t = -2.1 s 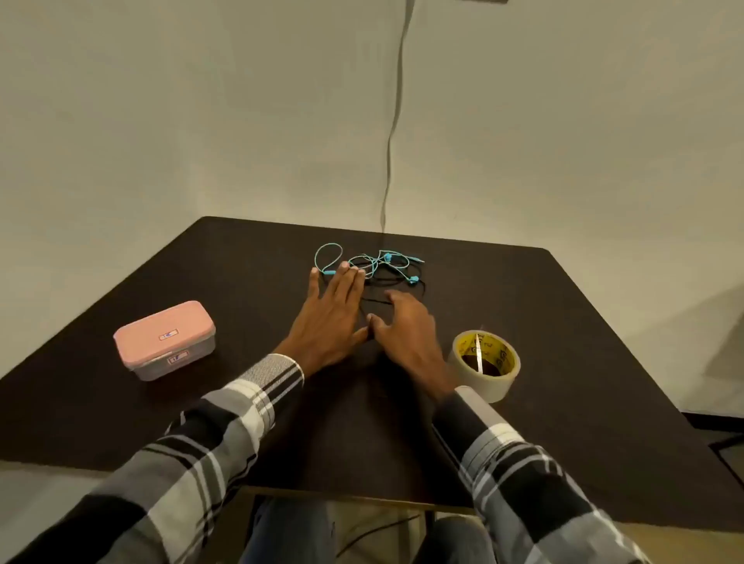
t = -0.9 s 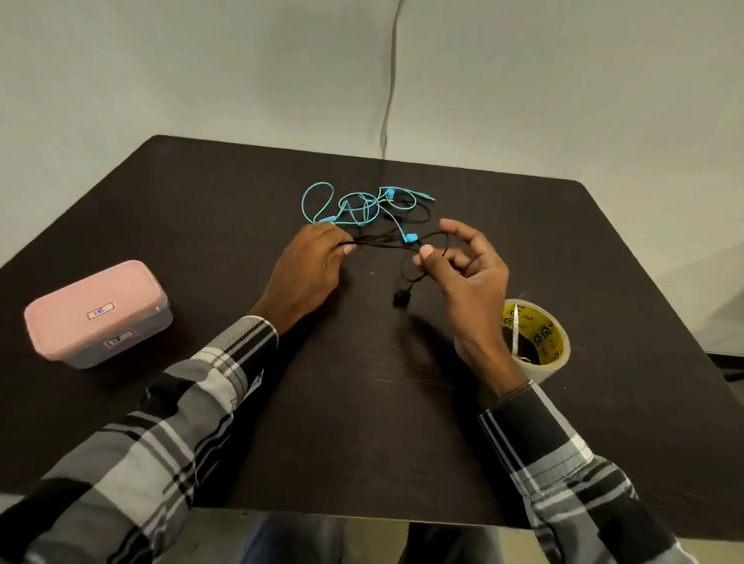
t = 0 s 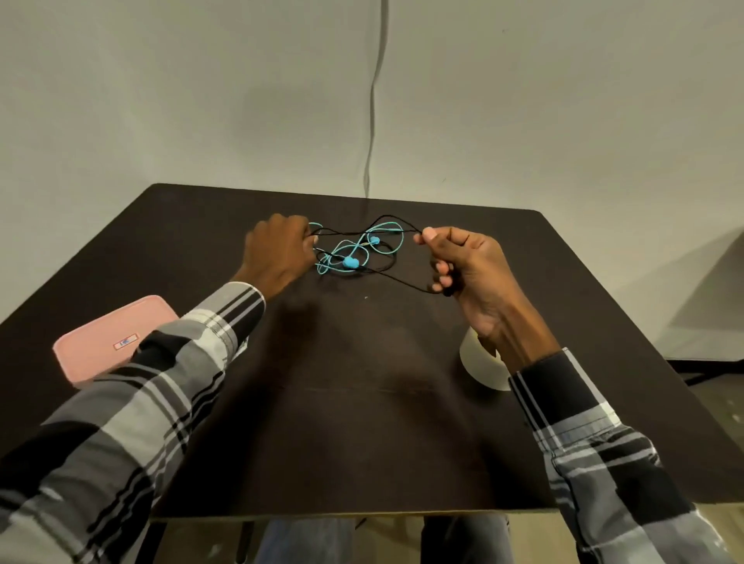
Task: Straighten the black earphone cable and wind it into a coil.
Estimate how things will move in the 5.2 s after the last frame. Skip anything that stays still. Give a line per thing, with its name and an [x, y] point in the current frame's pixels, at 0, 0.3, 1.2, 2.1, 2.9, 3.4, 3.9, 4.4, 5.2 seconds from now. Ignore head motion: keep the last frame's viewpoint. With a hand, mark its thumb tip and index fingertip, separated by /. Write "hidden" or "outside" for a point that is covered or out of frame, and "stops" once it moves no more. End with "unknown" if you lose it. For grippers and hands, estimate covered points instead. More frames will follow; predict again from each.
black earphones: [389, 244] [384, 239] [370, 284] [380, 287] [415, 278] [417, 276] [403, 290] [403, 272] [400, 269]
left hand: [313, 232]/[303, 232] [308, 232]/[307, 236] [317, 242]/[328, 237] [344, 259]/[342, 267] [411, 269]/[413, 250] [410, 264]/[414, 252] [419, 258]/[413, 268] [413, 261]/[417, 251] [432, 221]/[421, 201]
right hand: [423, 233]/[414, 241] [433, 235]/[430, 231] [412, 303]/[408, 308] [417, 312]/[412, 310] [433, 284]/[425, 270] [436, 263]/[413, 273] [412, 302]/[417, 287] [435, 249]/[422, 249] [443, 233]/[407, 250]

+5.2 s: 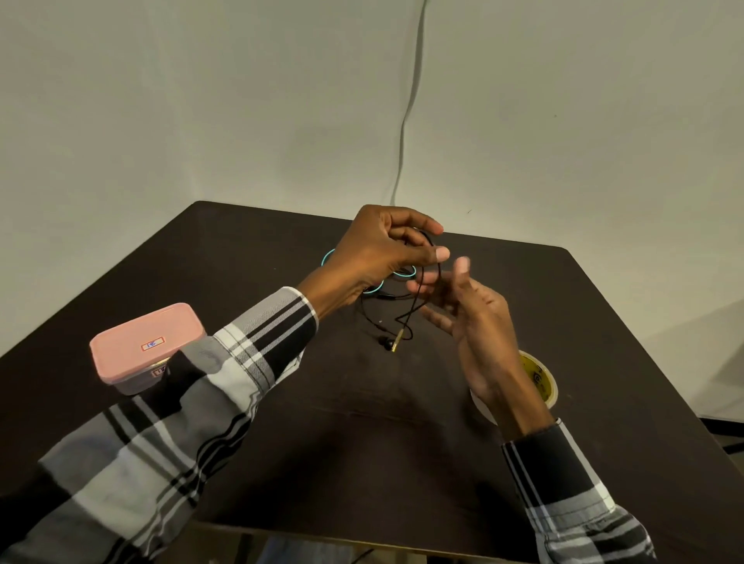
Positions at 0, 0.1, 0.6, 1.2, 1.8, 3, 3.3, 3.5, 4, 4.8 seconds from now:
black earphones: [413, 297] [413, 296] [425, 290] [412, 265] [419, 252] [411, 283] [439, 247] [464, 216] [471, 194] [456, 196]
blue earphones: [378, 279] [378, 279] [378, 279] [378, 279] [378, 279] [378, 279] [378, 279] [378, 279] [348, 261] [361, 272]
left hand: [446, 252]/[437, 233] [437, 251]/[433, 234] [398, 290]/[396, 290] [375, 233]/[377, 233] [357, 243]/[362, 235] [376, 254]/[376, 249] [359, 286]/[361, 281] [361, 286]/[360, 278] [345, 246]/[346, 262] [360, 172]/[359, 183]
right hand: [456, 265]/[420, 279] [442, 275]/[424, 278] [474, 255]/[454, 265] [497, 241]/[495, 239] [556, 189]/[547, 219] [401, 212]/[399, 226] [447, 151]/[435, 171] [479, 111]/[465, 137] [513, 96]/[492, 120] [474, 138]/[474, 132]

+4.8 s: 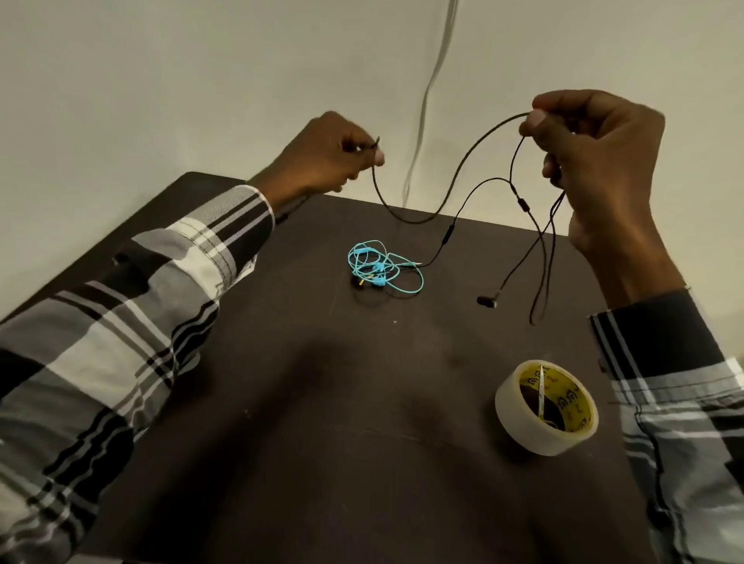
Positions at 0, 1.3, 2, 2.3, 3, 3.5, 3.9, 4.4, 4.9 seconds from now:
black earphones: [500, 186] [459, 247] [426, 210] [423, 202] [422, 213] [420, 298] [431, 312] [412, 318] [421, 323]
blue earphones: [380, 267] [380, 267] [380, 267] [380, 267] [380, 267] [380, 267] [380, 267] [380, 267] [395, 280]
left hand: [383, 150]/[380, 163] [435, 182]/[440, 169] [421, 131]/[417, 129] [445, 58]/[432, 60] [395, 46]/[387, 48] [371, 241]/[368, 241] [428, 298]/[432, 295] [358, 289]/[361, 298] [398, 284]/[388, 251]
right hand: [535, 115]/[533, 107] [544, 165]/[529, 181] [513, 228]/[514, 212] [487, 278]/[482, 275] [495, 276]/[498, 266] [468, 272]/[467, 247] [467, 273]/[457, 238] [491, 243]/[468, 235] [508, 213]/[482, 222]

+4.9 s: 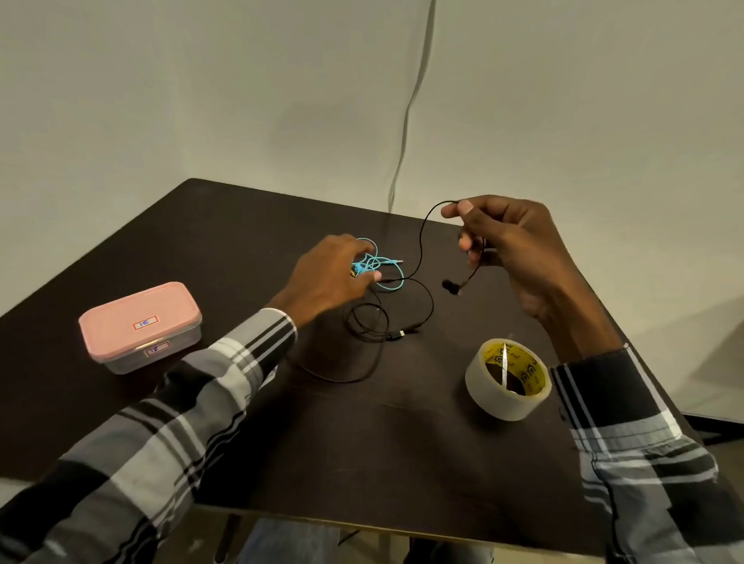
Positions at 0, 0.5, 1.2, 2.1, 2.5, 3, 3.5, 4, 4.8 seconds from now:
black earphones: [395, 297] [409, 267] [419, 189] [372, 157] [368, 158] [371, 151] [366, 222] [362, 232] [385, 218]
blue earphones: [375, 265] [376, 294] stops
left hand: [379, 271]/[371, 243] [404, 263]/[399, 267] [424, 166]/[420, 162] [358, 72]/[343, 78] [352, 105]/[340, 111] [351, 125]/[341, 130] [348, 218]/[343, 222] [386, 263]/[355, 255] [377, 216]/[340, 229]
right hand: [464, 202]/[445, 211] [503, 209]/[485, 214] [446, 214]/[440, 217] [406, 270]/[404, 280] [409, 254]/[395, 274] [390, 241]/[392, 236] [406, 238]/[406, 218] [398, 247]/[393, 225] [418, 234]/[425, 234]

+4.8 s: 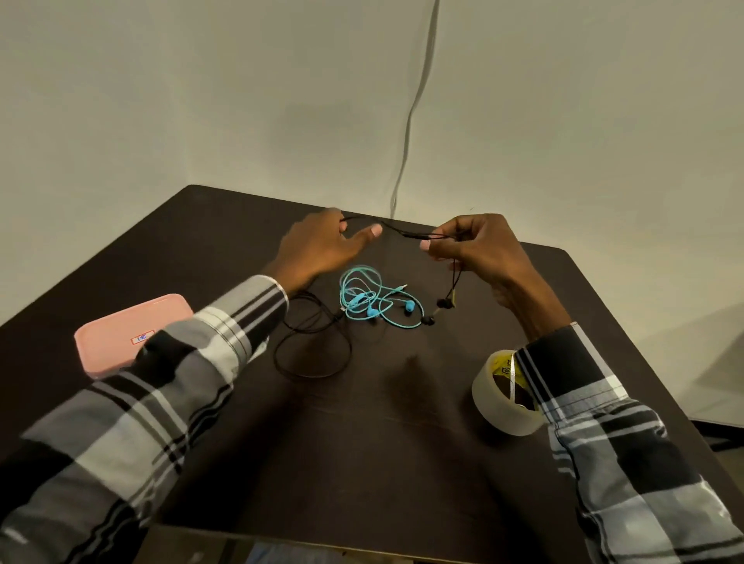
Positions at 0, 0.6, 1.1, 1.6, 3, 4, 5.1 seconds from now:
black earphones: [389, 228] [421, 208] [422, 117] [412, 120] [406, 109] [425, 181] [447, 135]
left hand: [381, 226]/[343, 238] [436, 163]/[409, 186] [427, 5]/[405, 52] outside/[396, 28] outside/[374, 11] [397, 165]/[393, 175] [409, 122]/[403, 131]
right hand: [423, 245]/[430, 244] [424, 190]/[419, 190] [435, 219]/[423, 214] [424, 274]/[417, 264] [435, 274]/[422, 271] [487, 210]/[474, 208] [488, 158]/[478, 160]

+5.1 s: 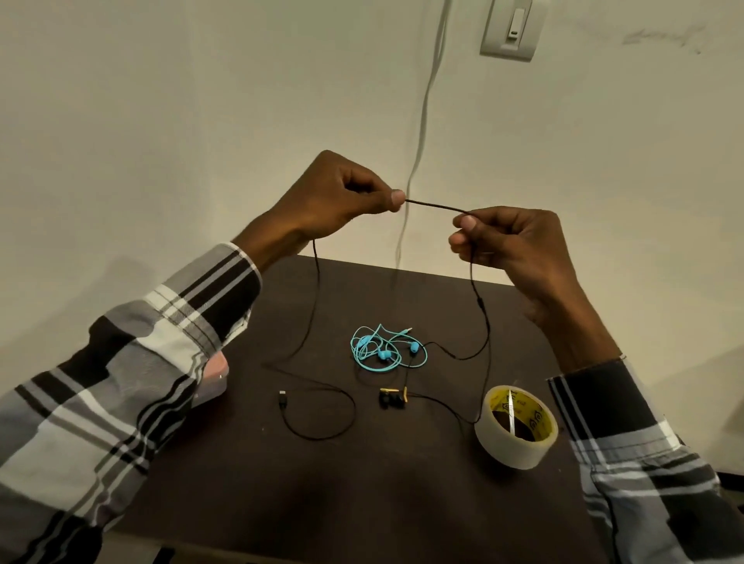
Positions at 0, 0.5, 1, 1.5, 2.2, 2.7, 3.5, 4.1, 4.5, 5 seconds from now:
black earphones: [430, 205] [395, 227] [424, 217] [402, 238] [429, 225] [420, 317] [440, 362] [446, 355] [445, 358] [401, 365]
left hand: [400, 197]/[397, 203] [379, 201]/[375, 209] [398, 213]/[396, 221] [358, 222]/[359, 229] [384, 229]/[386, 243] [388, 250]/[390, 261] [379, 264]/[385, 280] [397, 285]/[400, 307] [381, 261]/[386, 289] [366, 233]/[369, 261]
right hand: [464, 221]/[457, 221] [441, 294]/[449, 265] [453, 223]/[447, 223] [475, 268]/[476, 252] [473, 220]/[468, 221] [452, 270]/[452, 247] [460, 291]/[463, 264] [441, 256]/[434, 253] [434, 274]/[426, 274] [389, 338]/[379, 350]

